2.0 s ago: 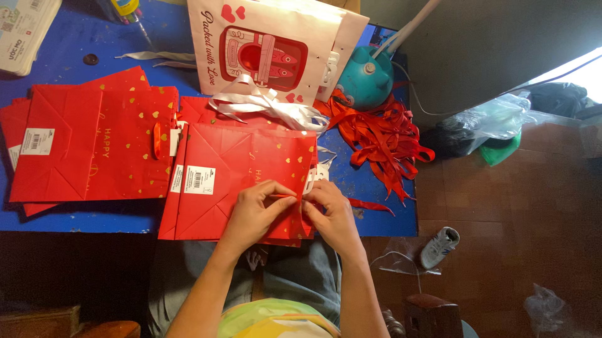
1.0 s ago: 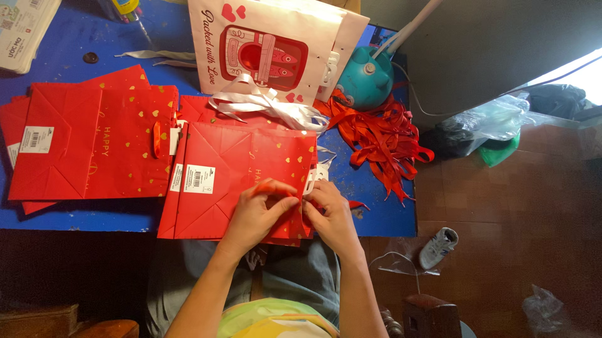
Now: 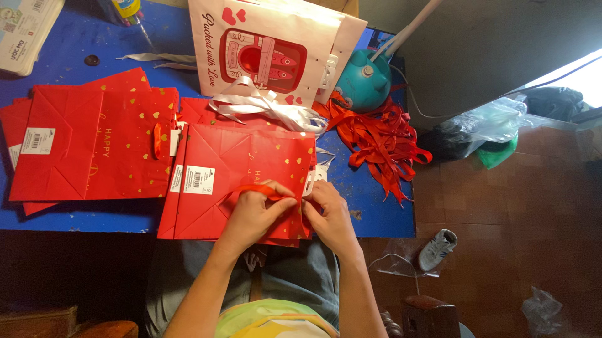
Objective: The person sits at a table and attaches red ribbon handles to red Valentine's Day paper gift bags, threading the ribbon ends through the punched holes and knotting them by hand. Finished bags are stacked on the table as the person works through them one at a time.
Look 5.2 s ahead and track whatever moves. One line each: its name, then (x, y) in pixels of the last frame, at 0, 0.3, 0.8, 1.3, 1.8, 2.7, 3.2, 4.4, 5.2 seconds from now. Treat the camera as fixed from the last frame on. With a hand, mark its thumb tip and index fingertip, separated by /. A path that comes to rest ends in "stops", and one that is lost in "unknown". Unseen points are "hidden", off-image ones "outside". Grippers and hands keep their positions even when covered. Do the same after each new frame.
red ribbon handle: (254, 189) (247, 177) (244, 160) (252, 159) (258, 169) (268, 226) (273, 224) (275, 221) (294, 171)
left hand: (291, 201)/(288, 196) (280, 184)/(280, 188) (276, 180)/(279, 185) (271, 180)/(275, 179) (266, 188)/(275, 185) (284, 173)/(284, 168) (290, 169)/(286, 167) (285, 167)/(280, 172) (284, 169)/(275, 176)
right hand: (304, 204)/(300, 195) (303, 204)/(301, 195) (305, 205)/(300, 196) (304, 205)/(302, 197) (307, 200)/(304, 191) (308, 203)/(314, 162) (306, 203)/(312, 163) (296, 175)/(293, 164) (301, 172)/(298, 166)

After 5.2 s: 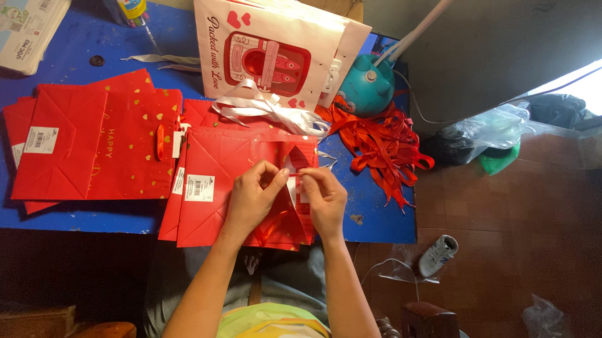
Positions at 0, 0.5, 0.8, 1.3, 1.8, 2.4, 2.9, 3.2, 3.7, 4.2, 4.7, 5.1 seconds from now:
red Valentine's paper gift bag: (245, 191) (246, 190) (247, 190) (247, 190) (247, 190) (248, 189) (249, 190) (250, 188) (244, 185) (236, 193) (232, 194) (243, 137)
red ribbon handle: (295, 175) (305, 171) (302, 173) (303, 171) (303, 171) (300, 179) (310, 176) (331, 171) (300, 177) (285, 172) (291, 200) hidden
left hand: (285, 172)/(276, 179) (288, 170)/(278, 178) (290, 172)/(280, 180) (290, 171)/(279, 179) (292, 169)/(281, 177) (283, 164)/(280, 176) (289, 171)/(286, 180) (307, 189)/(287, 172) (293, 190)/(283, 174) (279, 200)/(275, 180) (306, 234)/(300, 211) (302, 219)/(299, 217)
right hand: (302, 175)/(300, 170) (318, 169)/(314, 167) (295, 180)/(302, 154) (304, 178)/(310, 160) (307, 175)/(311, 166) (306, 177)/(315, 158) (307, 175)/(305, 170) (335, 168)/(333, 167) (316, 191)/(303, 161) (302, 220)/(292, 202) (308, 197)/(300, 186) (320, 191)/(316, 193)

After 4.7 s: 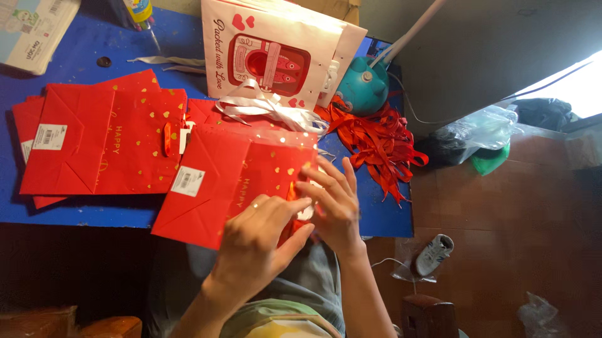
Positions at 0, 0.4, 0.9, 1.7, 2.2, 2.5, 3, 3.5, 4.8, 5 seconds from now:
red Valentine's paper gift bag: (235, 190) (244, 137) (236, 167) (232, 165) (234, 165) (234, 165) (236, 165) stops
red ribbon handle: hidden hidden hidden (359, 163) (309, 153) (308, 161) (313, 158) (316, 156) (264, 185) (259, 175)
left hand: (307, 226)/(302, 204) (304, 212)/(301, 209) (299, 199)/(288, 171) (288, 188)/(284, 177) (280, 186)/(280, 178) (283, 190)/(286, 182) (270, 177)/(270, 177) (287, 192)/(284, 179) (269, 177)/(268, 175) (273, 185)/(265, 166)
right hand: (308, 194)/(300, 182) (319, 189)/(315, 191) (355, 181)/(348, 173) (369, 175)/(370, 163) (297, 192)/(298, 185) (291, 196)/(294, 191) (296, 198)/(295, 184) stops

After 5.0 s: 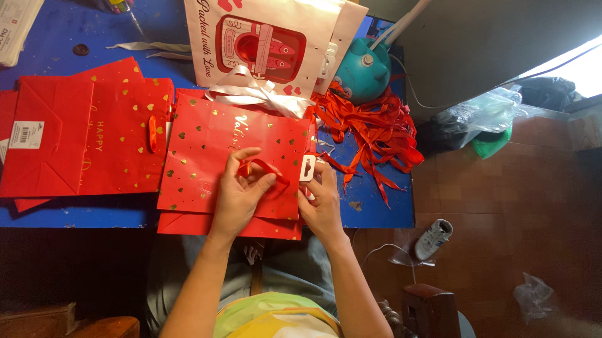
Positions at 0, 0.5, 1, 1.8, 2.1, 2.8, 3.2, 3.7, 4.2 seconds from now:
red Valentine's paper gift bag: (233, 160) (235, 164) (234, 164) (232, 179) (231, 180) (228, 186) stops
red ribbon handle: (256, 167) (272, 200) (249, 229) (268, 238) (266, 242) (260, 245) (261, 250) stops
left hand: (270, 176)/(261, 157) (277, 214)/(290, 200) (216, 253)/(223, 247) (281, 171)/(284, 165) (281, 170)/(282, 165) (277, 174)/(279, 168) (285, 179)/(283, 173) (286, 176)/(278, 176) (292, 172)/(278, 176)
right hand: (298, 190)/(293, 176) (300, 185)/(301, 173) (300, 183)/(302, 171) (300, 193)/(300, 180) (298, 196)/(299, 175) (298, 210)/(291, 184) (304, 216)/(293, 188) (293, 181)/(292, 172) (293, 181)/(293, 177)

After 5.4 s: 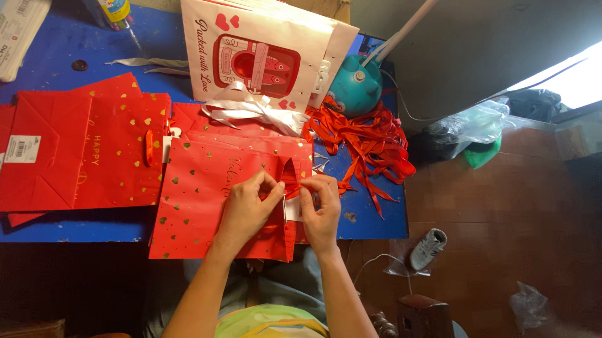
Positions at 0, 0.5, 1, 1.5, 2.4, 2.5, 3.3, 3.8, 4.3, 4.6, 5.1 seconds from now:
red Valentine's paper gift bag: (224, 199) (223, 200) (224, 200) (225, 198) (220, 202) (223, 198) (129, 147) stops
red ribbon handle: (293, 190) (291, 188) (288, 187) (303, 191) (257, 176) (259, 175) (187, 133) stops
red ribbon handle: hidden hidden hidden hidden hidden hidden hidden hidden hidden (332, 147) (329, 166)
left hand: (282, 185)/(271, 191) (283, 186)/(271, 192) (282, 185)/(273, 191) (282, 183)/(274, 189) (258, 181)/(248, 198) (261, 182)/(252, 198) (274, 215)/(265, 218) (306, 213)/(288, 175) (291, 215)/(286, 176) (273, 209)/(275, 200) (280, 197)/(280, 191)
right hand: (297, 189)/(299, 178) (295, 194)/(297, 184) (290, 196)/(291, 184) (322, 187)/(320, 182) (319, 226)/(312, 205) (309, 236)/(334, 189) (241, 180)/(246, 148) (343, 141)/(339, 128) (332, 151)/(324, 140) (332, 146)/(333, 144) (337, 151)/(337, 149)

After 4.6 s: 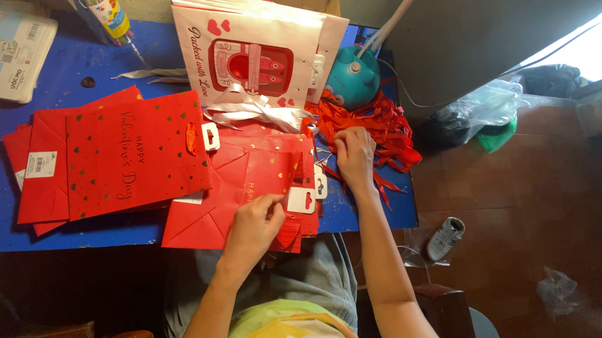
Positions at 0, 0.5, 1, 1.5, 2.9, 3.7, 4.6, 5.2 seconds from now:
red ribbon handle: (337, 141) (335, 160) (332, 166) (325, 160) (281, 188) (254, 188) (239, 186) (212, 190)
left hand: (281, 206)/(283, 197) (287, 194)/(287, 187) (283, 196)/(284, 184) (282, 197)/(286, 187) (284, 200)/(283, 196) (281, 193)/(282, 193) (276, 194)/(282, 190) (217, 200)/(227, 186)
right hand: (337, 140)/(337, 137) (341, 144)/(341, 142) (314, 179)/(314, 172) (298, 204)/(300, 197) (299, 208)/(297, 201) (298, 208)/(297, 201) (304, 201)/(300, 197) (305, 199)/(306, 186)

